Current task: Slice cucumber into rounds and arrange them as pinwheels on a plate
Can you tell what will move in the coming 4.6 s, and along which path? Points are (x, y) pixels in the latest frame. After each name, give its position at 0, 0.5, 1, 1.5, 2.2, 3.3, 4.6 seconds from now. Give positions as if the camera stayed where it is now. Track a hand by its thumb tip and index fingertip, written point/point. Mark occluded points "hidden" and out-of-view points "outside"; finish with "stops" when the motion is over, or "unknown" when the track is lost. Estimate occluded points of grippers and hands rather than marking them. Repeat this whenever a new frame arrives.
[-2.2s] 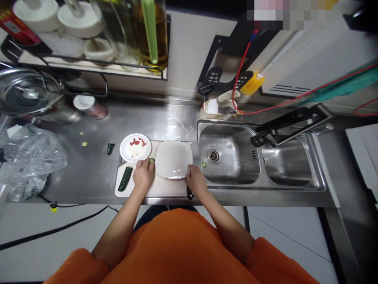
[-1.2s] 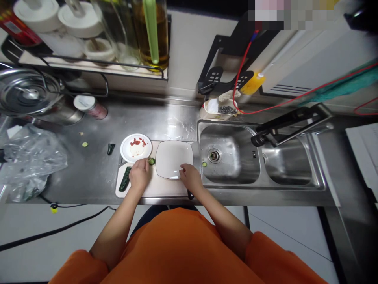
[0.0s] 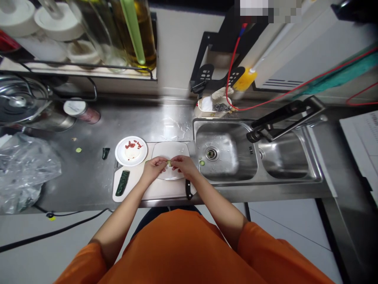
thin cucumber slice: (168, 163) (170, 155) (172, 148) stops
left hand: (168, 162)/(167, 161) (168, 152)/(168, 151) (168, 145)/(170, 143) (169, 146)/(171, 143) (170, 146)/(171, 144) (141, 165)/(141, 162) (163, 166)/(161, 166)
right hand: (170, 163)/(171, 161) (172, 155)/(172, 154) (175, 148)/(175, 148) (174, 150)/(173, 149) (175, 157)/(172, 150) (176, 168)/(174, 162) (166, 164)/(165, 163)

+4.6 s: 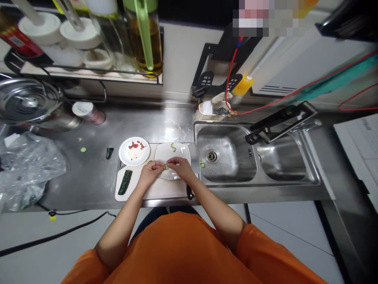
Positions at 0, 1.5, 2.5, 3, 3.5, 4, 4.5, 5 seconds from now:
thin cucumber slice: (166, 166) (173, 148) stops
left hand: (166, 166)/(164, 166) (173, 149)/(170, 148) stops
right hand: (168, 163)/(167, 163) (176, 144)/(175, 146) (176, 144)/(175, 146) (176, 144)/(175, 146) (176, 146)/(175, 147) stops

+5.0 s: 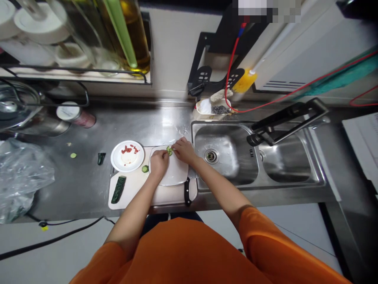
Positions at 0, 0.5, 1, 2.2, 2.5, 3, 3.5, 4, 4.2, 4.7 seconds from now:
thin cucumber slice: hidden hidden hidden hidden hidden (140, 172) (166, 179) (178, 175) (181, 172) (183, 166)
left hand: (166, 153)/(168, 152) (166, 153)/(168, 152) (167, 153)/(169, 152) (145, 165)/(146, 162) (143, 171)/(142, 168) (143, 171)/(142, 170) (167, 176)/(166, 174) (177, 173)/(178, 173) (179, 171)/(178, 168) (180, 166)/(179, 165)
right hand: (174, 149)/(172, 149) (172, 155)/(168, 151) (172, 157)/(168, 152) (177, 172)/(172, 168) (171, 183)/(168, 179) (169, 184)/(166, 182) (170, 172)/(168, 173) (180, 171)/(178, 171) (182, 169)/(181, 168) (186, 162)/(184, 162)

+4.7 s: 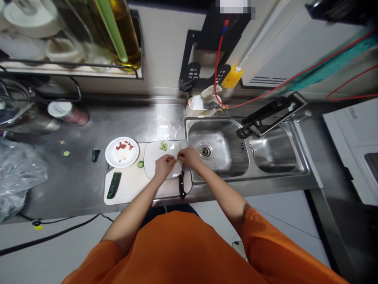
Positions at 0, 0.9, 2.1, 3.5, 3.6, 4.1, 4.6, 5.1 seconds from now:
thin cucumber slice: hidden hidden hidden (165, 168) (168, 167) (176, 166) (178, 161) (177, 159)
left hand: (175, 160)/(174, 159) (174, 160)/(176, 160) (139, 167)/(138, 164) (163, 165)/(162, 166) (164, 162)/(164, 167) (174, 166)/(173, 164) (177, 162)/(176, 160) (175, 157)/(175, 156)
right hand: (180, 156)/(178, 156) (181, 163)/(179, 157) (176, 172)/(173, 168) (167, 165)/(166, 166) (171, 164)/(169, 165) (178, 166)/(176, 168) (180, 163)/(179, 165) (180, 158)/(180, 160)

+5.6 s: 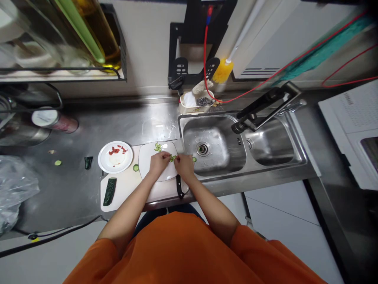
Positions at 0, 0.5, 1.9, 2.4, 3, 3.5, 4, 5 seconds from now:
thin cucumber slice: hidden hidden hidden hidden (133, 170) (156, 174) (157, 171) (160, 174)
left hand: (170, 157)/(171, 156) (170, 157)/(171, 155) (134, 169)/(133, 166) (135, 169)/(135, 166) (136, 170)/(135, 168) (156, 167)/(156, 167) (157, 167)/(157, 169) (158, 172)/(161, 171)
right hand: (177, 158)/(176, 161) (177, 158)/(177, 160) (173, 170)/(173, 172) (164, 177)/(165, 178) (162, 176)/(163, 178) (159, 170)/(158, 171) (160, 170)/(160, 170) (165, 173)/(164, 174)

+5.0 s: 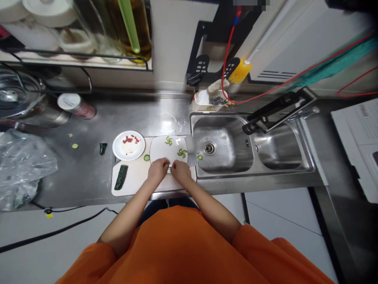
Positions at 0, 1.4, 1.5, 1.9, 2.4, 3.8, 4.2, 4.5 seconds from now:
thin cucumber slice: hidden hidden hidden hidden (146, 158) (167, 164) stops
left hand: (167, 164)/(170, 164) (168, 165)/(168, 165) (167, 164)/(168, 165) (145, 161)/(144, 157) (147, 159)/(146, 157) (165, 159)/(168, 164) (167, 163)/(166, 161) (168, 166)/(166, 166)
right hand: (174, 166)/(173, 167) (171, 177)/(169, 171) (172, 177)/(169, 171) (172, 177)/(170, 171) (172, 178)/(169, 172) (170, 160)/(169, 162) stops

